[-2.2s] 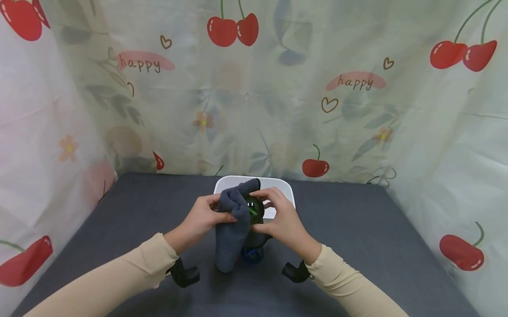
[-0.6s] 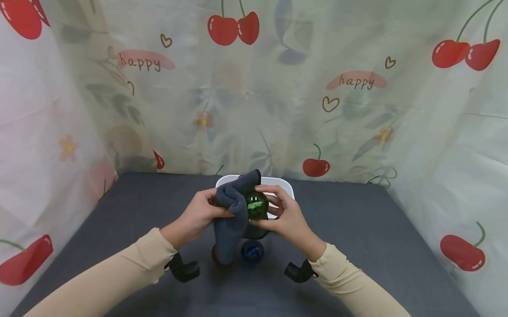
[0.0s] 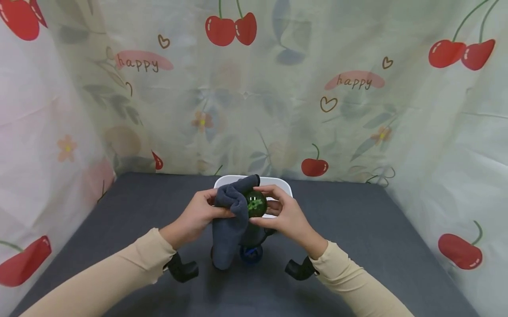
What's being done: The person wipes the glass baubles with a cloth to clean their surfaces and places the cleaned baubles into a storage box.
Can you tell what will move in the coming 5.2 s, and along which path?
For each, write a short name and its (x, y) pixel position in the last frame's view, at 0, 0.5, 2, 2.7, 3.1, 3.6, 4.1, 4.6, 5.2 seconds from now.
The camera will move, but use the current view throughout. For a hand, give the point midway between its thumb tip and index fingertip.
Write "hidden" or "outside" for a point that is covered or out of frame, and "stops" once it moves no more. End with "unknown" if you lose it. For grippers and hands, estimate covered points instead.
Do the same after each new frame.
dark gray cleaning cloth: (230, 219) (231, 222) (171, 210) stops
green glass bauble: (256, 204) (258, 213) (268, 192) (259, 209) (259, 211) (257, 210) (240, 215) stops
left hand: (238, 204) (239, 207) (162, 202) (163, 206) stops
right hand: (252, 204) (252, 211) (265, 188) (258, 205) (257, 207) (258, 200) (266, 183) (260, 223) (253, 243)

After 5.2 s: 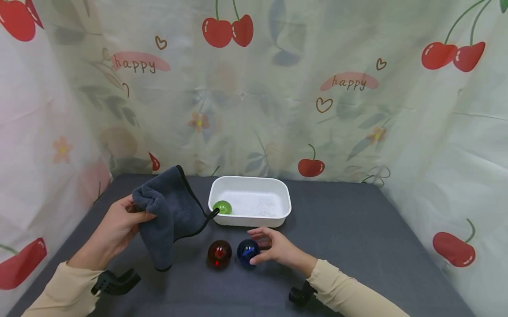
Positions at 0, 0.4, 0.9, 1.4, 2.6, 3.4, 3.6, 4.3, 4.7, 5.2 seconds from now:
dark gray cleaning cloth: (168, 212) (168, 213) (169, 212) (169, 212) (222, 212) (234, 216) (236, 217) (235, 218) (229, 216) (228, 219)
blue glass bauble: (248, 252) (248, 252) (248, 252) (252, 244) (254, 210) (256, 206) (257, 206) (254, 203) stops
left hand: (162, 205) (160, 205) (162, 205) (162, 205) (219, 203) (240, 201) (242, 200) (241, 200) (235, 203) (234, 204)
right hand: (250, 243) (248, 249) (247, 249) (250, 241) (252, 207) (252, 204) (251, 204) (250, 204) (248, 204) (246, 206)

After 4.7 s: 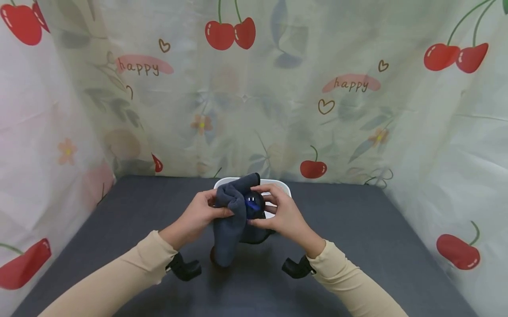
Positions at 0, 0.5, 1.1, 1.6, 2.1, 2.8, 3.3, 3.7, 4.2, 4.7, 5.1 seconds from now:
blue glass bauble: (253, 204) (253, 207) (253, 208) (253, 212) (253, 212) stops
right hand: (250, 205) (249, 207) (251, 207) (250, 210) (251, 211) (248, 214) (251, 212) (250, 214) (251, 212) (249, 212) (250, 216)

